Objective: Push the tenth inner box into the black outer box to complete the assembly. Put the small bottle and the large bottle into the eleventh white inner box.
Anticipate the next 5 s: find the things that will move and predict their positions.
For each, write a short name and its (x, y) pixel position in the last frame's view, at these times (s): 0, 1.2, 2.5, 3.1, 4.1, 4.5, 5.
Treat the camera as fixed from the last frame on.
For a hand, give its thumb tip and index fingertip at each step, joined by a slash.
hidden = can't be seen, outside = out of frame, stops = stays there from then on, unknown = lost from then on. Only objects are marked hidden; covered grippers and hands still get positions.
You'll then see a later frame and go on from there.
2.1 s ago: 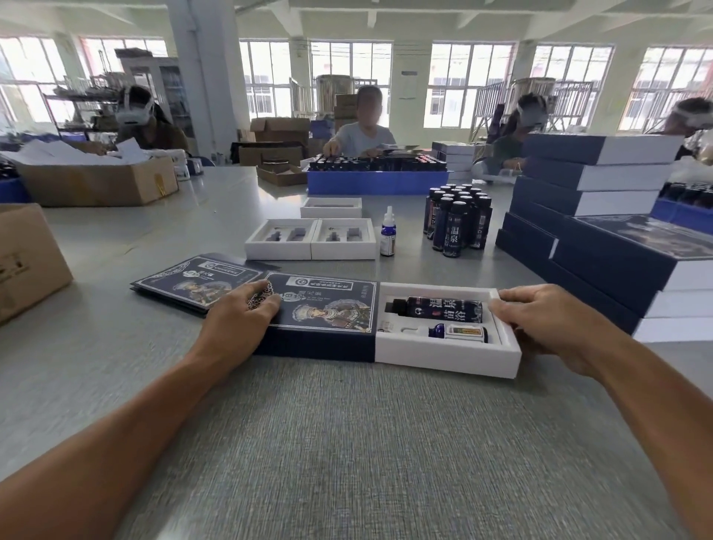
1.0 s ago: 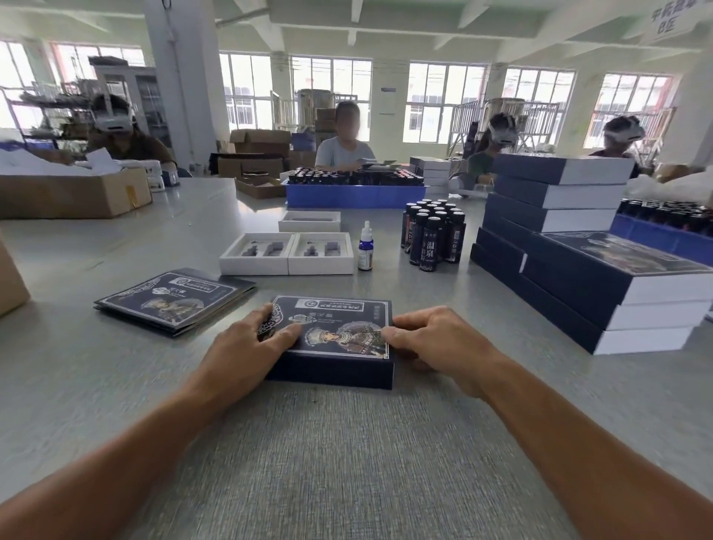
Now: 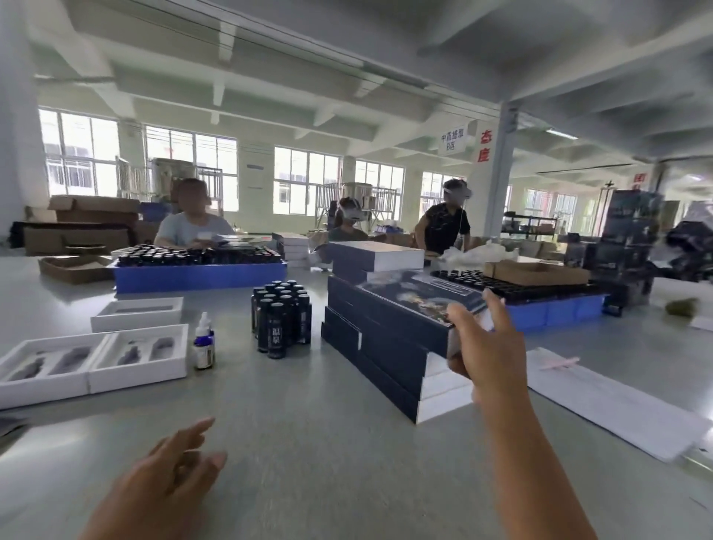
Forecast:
black printed outer box: (421, 308) (385, 317) stops
white inner box: (47, 369) (47, 369) (27, 383) (37, 388) (124, 459) (167, 459) (156, 468)
small blue dropper bottle: (203, 346) (203, 346) (203, 346) (205, 342) (225, 387) (164, 432) (117, 477)
left hand: (227, 460)/(221, 421) (206, 460)/(211, 449) (93, 406)/(88, 364) (54, 411)/(55, 382) (189, 485)/(195, 448) (91, 449)/(108, 429) (84, 448)/(99, 447)
right hand: (454, 306)/(480, 287) (212, 475)/(227, 477) (209, 428)/(232, 440) (195, 360)/(203, 356) (214, 404)/(223, 402) (139, 441)/(174, 409) (90, 464)/(121, 453)

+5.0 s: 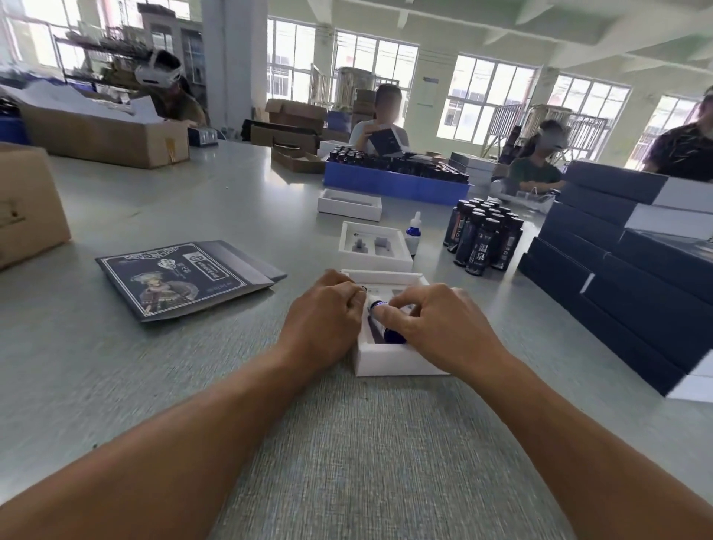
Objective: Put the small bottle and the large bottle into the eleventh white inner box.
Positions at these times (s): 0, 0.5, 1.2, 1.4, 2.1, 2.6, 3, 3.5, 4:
white inner box: (392, 326) (387, 324) (388, 326) (401, 319) (491, 295) (484, 287) (480, 298) (464, 306) (446, 310)
large black bottle: hidden hidden hidden hidden (509, 241) (486, 249) (500, 270) (465, 310) (458, 307)
left hand: (361, 289)/(364, 293) (362, 289)/(362, 294) (373, 299)/(378, 292) (381, 314)/(403, 313) (468, 313)/(463, 315) (463, 315)/(465, 315) (470, 316)/(459, 321) (474, 323)/(460, 321) (469, 322)/(457, 317)
right hand: (375, 301)/(383, 304) (374, 306)/(378, 315) (378, 320)/(375, 329) (379, 320)/(383, 339) (487, 276)/(500, 279) (472, 261)/(483, 271) (487, 276)/(505, 266) (459, 303)/(464, 305) (458, 302)/(465, 315)

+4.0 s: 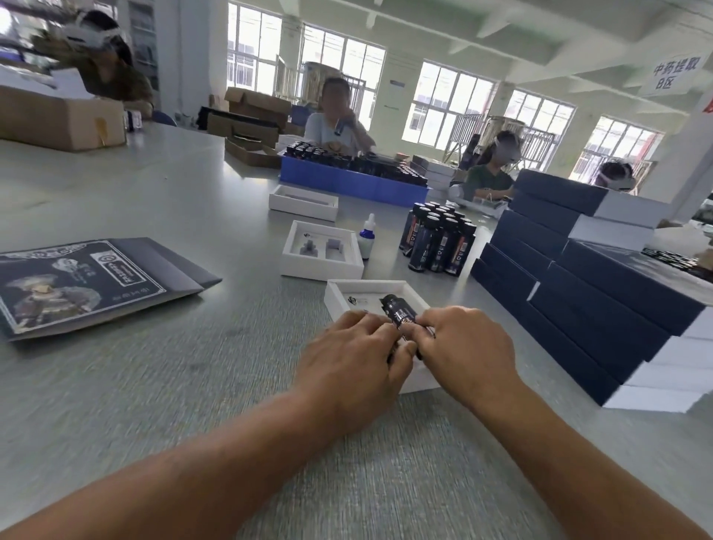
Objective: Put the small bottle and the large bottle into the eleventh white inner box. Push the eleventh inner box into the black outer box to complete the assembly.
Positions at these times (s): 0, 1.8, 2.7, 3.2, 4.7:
white inner box: (381, 331) hidden (453, 376) (434, 347) (418, 369)
small blue dropper bottle: hidden hidden (471, 384) (449, 348) (429, 377)
large black bottle: (404, 320) hidden (448, 353) (442, 328) (411, 347)
black printed outer box: (95, 284) hidden (285, 330) (261, 328) (269, 328)

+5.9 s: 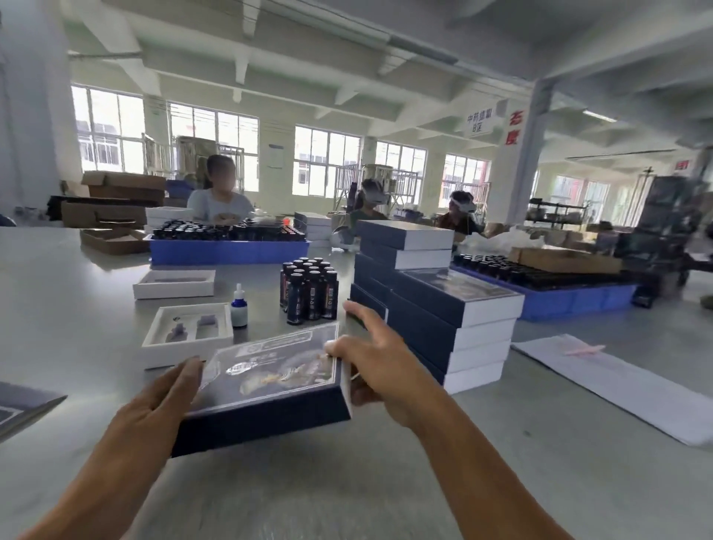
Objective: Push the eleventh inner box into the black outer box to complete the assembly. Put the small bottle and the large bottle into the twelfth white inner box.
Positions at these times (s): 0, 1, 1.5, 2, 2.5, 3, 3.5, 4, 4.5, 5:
black printed outer box: (265, 386) (453, 267) (400, 276) stops
white inner box: (188, 333) (188, 333) (188, 333) (195, 328) (198, 334) (210, 389) (213, 416) (197, 419) (200, 415) (217, 362)
small blue dropper bottle: (238, 308) (238, 308) (238, 308) (241, 301) (247, 313) (286, 355) (218, 384) (195, 424) (200, 424) (197, 375)
left hand: (207, 371)/(213, 362) (261, 405)/(266, 403) (227, 397)/(233, 372) (195, 351)/(184, 328) (187, 358)/(189, 337) (218, 428)/(217, 401) (203, 467)/(196, 408) (200, 467)/(184, 418) (209, 463)/(191, 388) (219, 393)/(217, 357)
right hand: (328, 345)/(337, 307) (449, 259)/(454, 284) (242, 381)/(251, 387) (228, 308)/(255, 303) (228, 318)/(241, 319) (269, 369)/(285, 357) (199, 389)/(229, 352) (193, 408)/(203, 426) (185, 419)/(190, 424) (300, 349)/(306, 351)

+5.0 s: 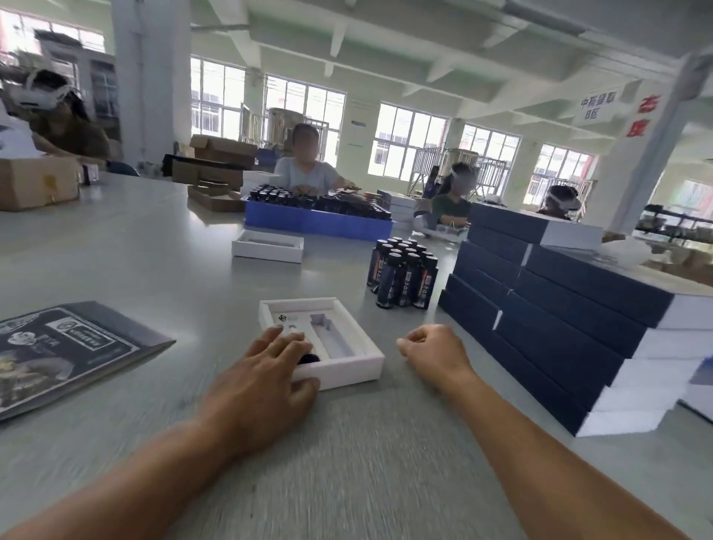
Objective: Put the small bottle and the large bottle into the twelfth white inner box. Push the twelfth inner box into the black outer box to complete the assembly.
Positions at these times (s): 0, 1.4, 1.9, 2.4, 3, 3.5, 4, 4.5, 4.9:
white inner box: (320, 340) (301, 358) (292, 368) (302, 370) (302, 401) (287, 405) (344, 399) (381, 408) (381, 395)
small blue dropper bottle: (301, 350) hidden hidden hidden (296, 414) (294, 417) (357, 410) (402, 420) (409, 412)
large black bottle: (389, 281) (329, 352) (323, 354) (320, 364) (317, 378) (299, 378) (347, 374) (384, 383) (391, 371)
black printed outer box: (67, 351) (67, 351) (67, 351) (67, 351) (67, 351) (87, 352) (203, 385) (260, 405) (275, 383)
left hand: (321, 374)/(319, 333) (336, 411)/(336, 355) (332, 416)/(332, 357) (328, 421)/(329, 364) (263, 382)/(267, 357) (31, 326)/outside (145, 342)/(128, 343) (233, 381)/(221, 390) (261, 371)/(250, 321)
right hand: (398, 340)/(403, 342) (323, 344)/(338, 326) (316, 356)/(328, 352) (323, 369)/(333, 385) (327, 395)/(320, 367) (313, 400)/(304, 363) (364, 392)/(411, 402) (415, 398)/(459, 436) (421, 392)/(457, 432)

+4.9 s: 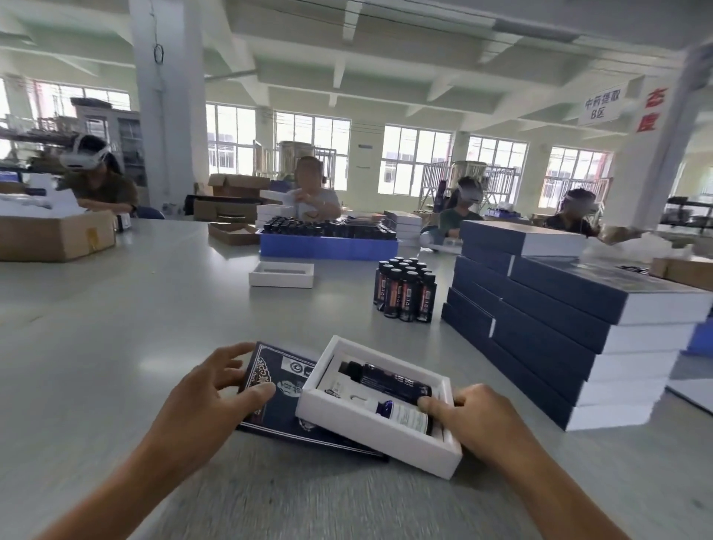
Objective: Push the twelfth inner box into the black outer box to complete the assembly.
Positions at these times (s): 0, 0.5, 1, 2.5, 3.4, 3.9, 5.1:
white inner box: (380, 403) (381, 402) (378, 399) (401, 412) (407, 417) (399, 425) (370, 454)
small blue dropper bottle: (402, 415) (403, 414) (401, 407) (413, 416) (419, 425) (387, 431) hidden
large black bottle: (387, 381) (387, 380) (376, 378) (394, 392) (396, 396) (387, 402) hidden
black printed outer box: (284, 395) (291, 395) (272, 383) (260, 398) (268, 406) (311, 414) (313, 424)
left hand: (271, 384)/(259, 343) (271, 382)/(267, 366) (251, 372)/(252, 362) (186, 376)/(204, 366) (195, 380)/(213, 370) (268, 389)/(261, 373) (275, 398)/(283, 381)
right hand: (415, 398)/(451, 433) (418, 397)/(452, 434) (420, 388)/(427, 387) (435, 396)/(439, 391) (434, 388)/(442, 384) (413, 392)/(411, 414) (374, 398)/(409, 360)

